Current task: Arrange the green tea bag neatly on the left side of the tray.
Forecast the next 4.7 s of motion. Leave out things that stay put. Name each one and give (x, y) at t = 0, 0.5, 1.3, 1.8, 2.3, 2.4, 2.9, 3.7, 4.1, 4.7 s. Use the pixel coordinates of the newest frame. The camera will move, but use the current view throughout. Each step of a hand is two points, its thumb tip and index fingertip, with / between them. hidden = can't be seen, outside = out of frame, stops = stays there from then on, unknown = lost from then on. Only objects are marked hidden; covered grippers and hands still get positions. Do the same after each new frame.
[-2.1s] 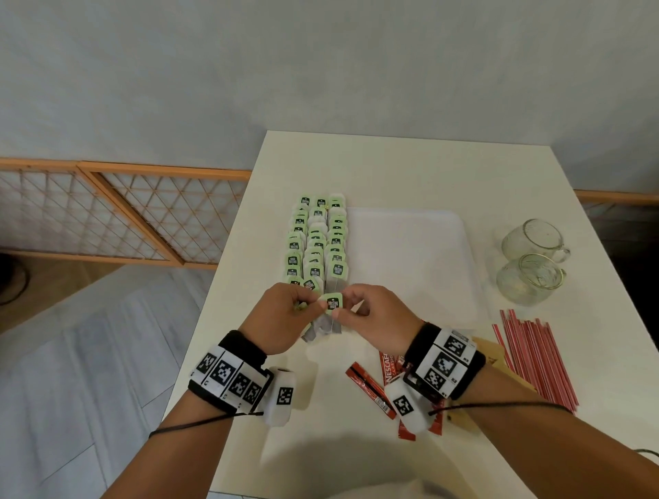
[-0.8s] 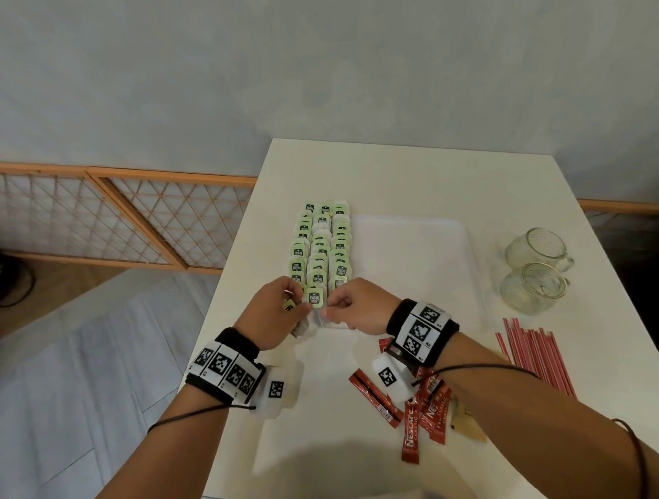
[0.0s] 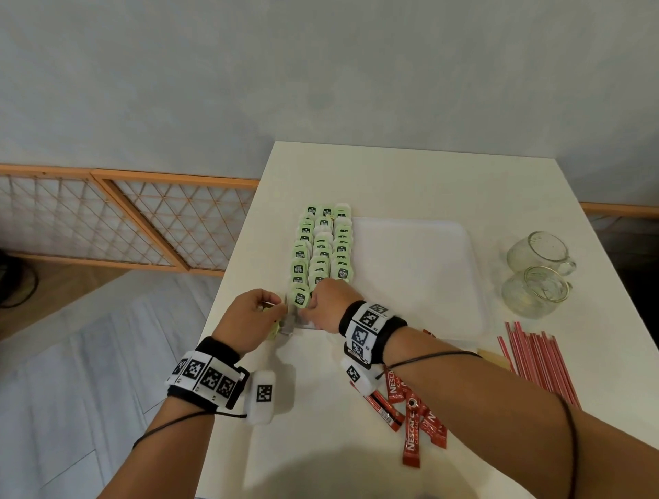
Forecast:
green tea bag: hidden hidden hidden (313, 317) (337, 312) (339, 310) (344, 294) (337, 301) (340, 306) (340, 311)
left hand: (283, 306)/(279, 308) (307, 294)/(304, 293) (276, 308)/(290, 295) (303, 315)/(304, 290) (330, 302)/(325, 310) (331, 299)/(326, 306) (328, 294)/(330, 294) (311, 317)/(325, 323) (304, 318)/(324, 317) (315, 324)/(337, 318)
right hand: (297, 312)/(318, 317) (319, 309)/(312, 308) (320, 315)/(338, 323) (321, 322)/(311, 305) (337, 300)/(352, 314) (339, 296)/(343, 305) (348, 299)/(370, 313) (338, 308)/(355, 306) (352, 308)/(370, 319) (361, 301)/(369, 312)

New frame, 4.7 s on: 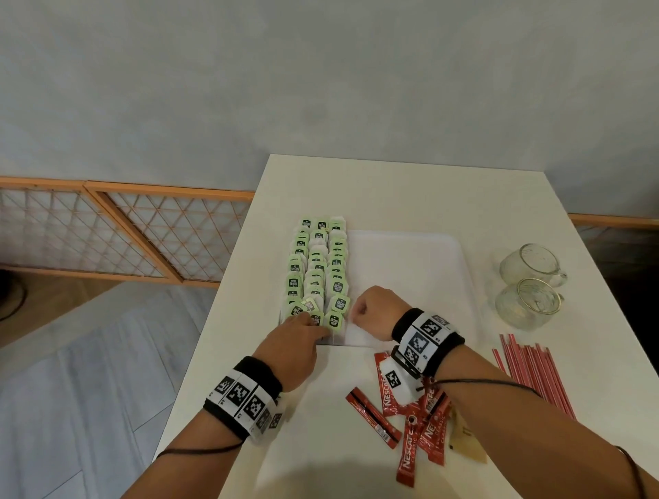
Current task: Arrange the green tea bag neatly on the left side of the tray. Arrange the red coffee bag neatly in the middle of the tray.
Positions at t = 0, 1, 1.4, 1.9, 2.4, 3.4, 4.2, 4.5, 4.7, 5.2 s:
red Nescafe coffee stick: (374, 418) (374, 418) (374, 418) (374, 418) (374, 418) (374, 418) (374, 418) (380, 427) (381, 424) (379, 388)
red Nescafe coffee stick: hidden hidden hidden hidden hidden hidden hidden (420, 400) (411, 395) (416, 366)
left hand: (310, 339)/(333, 332) (286, 313)/(282, 280) (294, 296)/(302, 280) (300, 263)/(296, 258) (305, 250)/(297, 244) (302, 216)/(290, 227) (378, 346)/(375, 338) (389, 409)/(401, 383) (383, 399)/(394, 378) (383, 351)/(398, 353)
right hand: (357, 315)/(364, 327) (353, 288)/(354, 270) (343, 290)/(332, 279) (339, 278)/(329, 270) (341, 265)/(338, 265) (344, 238)/(349, 234) (407, 362)/(388, 339) (428, 403)/(399, 381) (428, 392)/(406, 373) (435, 355)/(437, 356)

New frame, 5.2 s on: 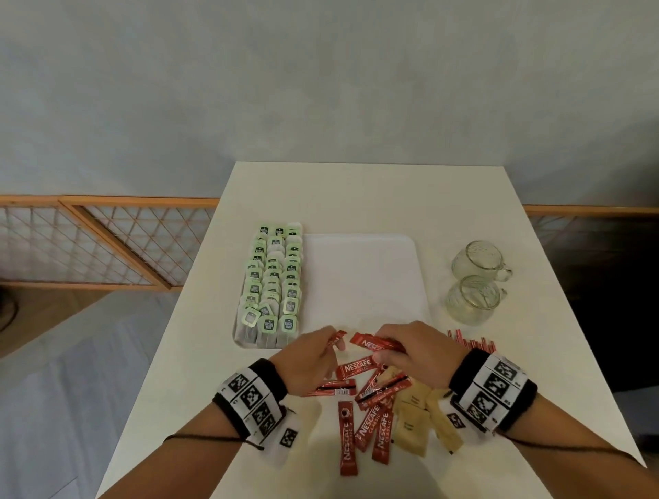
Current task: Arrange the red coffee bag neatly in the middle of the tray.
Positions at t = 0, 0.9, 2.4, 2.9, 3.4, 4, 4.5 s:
red Nescafe coffee stick: (375, 343) (351, 327) (330, 246) (323, 241) (318, 239) stops
red Nescafe coffee stick: hidden (330, 327) (306, 317) (299, 300) (298, 293) (309, 287) (322, 250)
left hand: (327, 352)/(341, 354) (352, 327)/(356, 337) (308, 310)/(314, 300) (295, 293)/(301, 290) (297, 286)/(305, 287) (297, 284)/(305, 291) (300, 299)/(305, 292)
right hand: (372, 355)/(376, 355) (354, 336)/(345, 330) (354, 243)/(348, 250) (342, 244)/(340, 248) (316, 278)/(324, 294) (338, 289)/(333, 291) (347, 251)/(346, 261)

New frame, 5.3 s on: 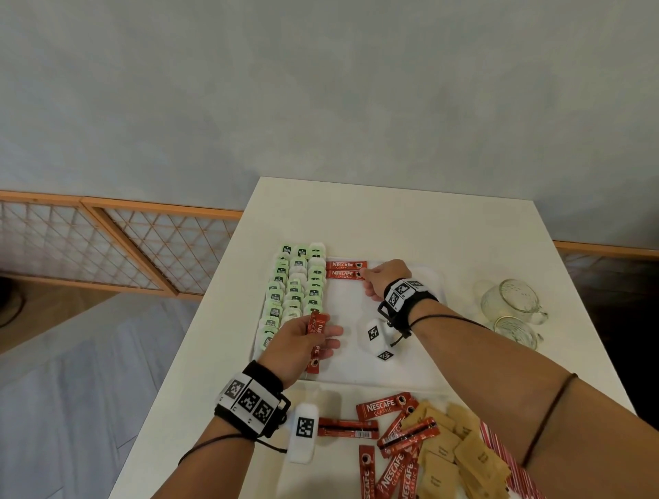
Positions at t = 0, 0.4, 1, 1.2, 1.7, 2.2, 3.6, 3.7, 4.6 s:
red Nescafe coffee stick: (316, 340) (320, 337) (320, 335) (325, 335) (331, 340) (341, 330) (347, 283) stops
red Nescafe coffee stick: hidden (310, 329) (307, 329) (310, 329) (318, 329) (315, 324) (325, 330) (328, 329) (338, 325)
left hand: (323, 337)/(331, 322) (324, 327)/(334, 324) (324, 322)/(332, 330) (329, 322)/(336, 331) (338, 329)/(339, 339) (333, 322)/(336, 330) (324, 327)/(329, 335) (325, 325)/(329, 335) (327, 326)/(331, 328)
right hand: (361, 270)/(365, 282) (366, 279)/(368, 287) (351, 277)/(355, 287) (327, 302)/(332, 317) (342, 315)/(346, 329) (360, 342)/(354, 344) (362, 278)/(370, 297) (359, 285)/(365, 301) (358, 332)/(356, 342)

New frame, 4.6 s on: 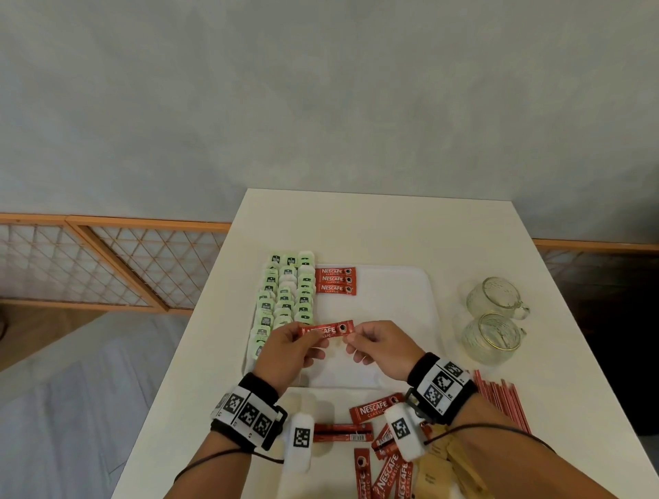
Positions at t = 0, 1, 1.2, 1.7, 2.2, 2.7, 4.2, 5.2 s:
red Nescafe coffee stick: (328, 330) (335, 298) stops
red Nescafe coffee stick: (402, 437) (402, 437) (402, 437) (402, 437) (394, 440) (376, 394) (338, 311) (334, 304)
red Nescafe coffee stick: (362, 476) (362, 476) (362, 476) (362, 476) (357, 483) (354, 394) (302, 345) (306, 349)
red Nescafe coffee stick: (342, 432) (347, 432) (347, 430) (346, 399) hidden hidden (299, 346) (304, 348)
left hand: (318, 332)/(322, 334) (347, 437)/(343, 426) (346, 433)/(344, 427) (346, 405)/(341, 415) (367, 457)/(342, 442) (358, 402)/(353, 412) (308, 344)/(319, 346) (313, 347)/(324, 343)
right hand: (349, 336)/(346, 346) (351, 298)/(355, 308) (350, 291)/(358, 307) (381, 406)/(379, 400) (397, 444)/(397, 429) (390, 408)/(404, 408) (359, 311)/(358, 322) (348, 301)/(358, 312)

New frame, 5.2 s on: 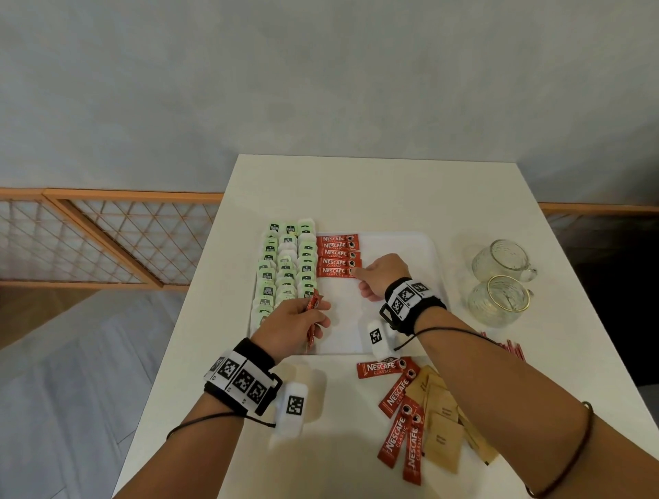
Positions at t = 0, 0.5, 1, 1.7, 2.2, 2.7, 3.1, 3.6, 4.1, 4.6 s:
red Nescafe coffee stick: (313, 317) (313, 322) (322, 317) (337, 313) (340, 285) stops
red Nescafe coffee stick: (310, 317) (309, 322) (309, 307) (305, 310) (313, 313) (320, 309) (333, 316) (318, 314) (341, 287) (340, 293)
left hand: (320, 315)/(330, 311) (318, 321)/(329, 312) (321, 308)/(329, 313) (324, 312)/(324, 323) (306, 330)/(324, 314) (317, 321)/(314, 321) (324, 323)/(324, 332) (317, 315)/(315, 313) (326, 328)/(322, 323) (335, 363)/(332, 361)
right hand: (352, 269)/(362, 279) (357, 256)/(357, 243) (347, 269)/(346, 268) (356, 301)/(353, 308) (361, 278)/(359, 285) (353, 271)/(364, 287) (341, 303)/(339, 306) (335, 323)/(335, 326) (366, 285)/(364, 285) (357, 287)/(362, 298)

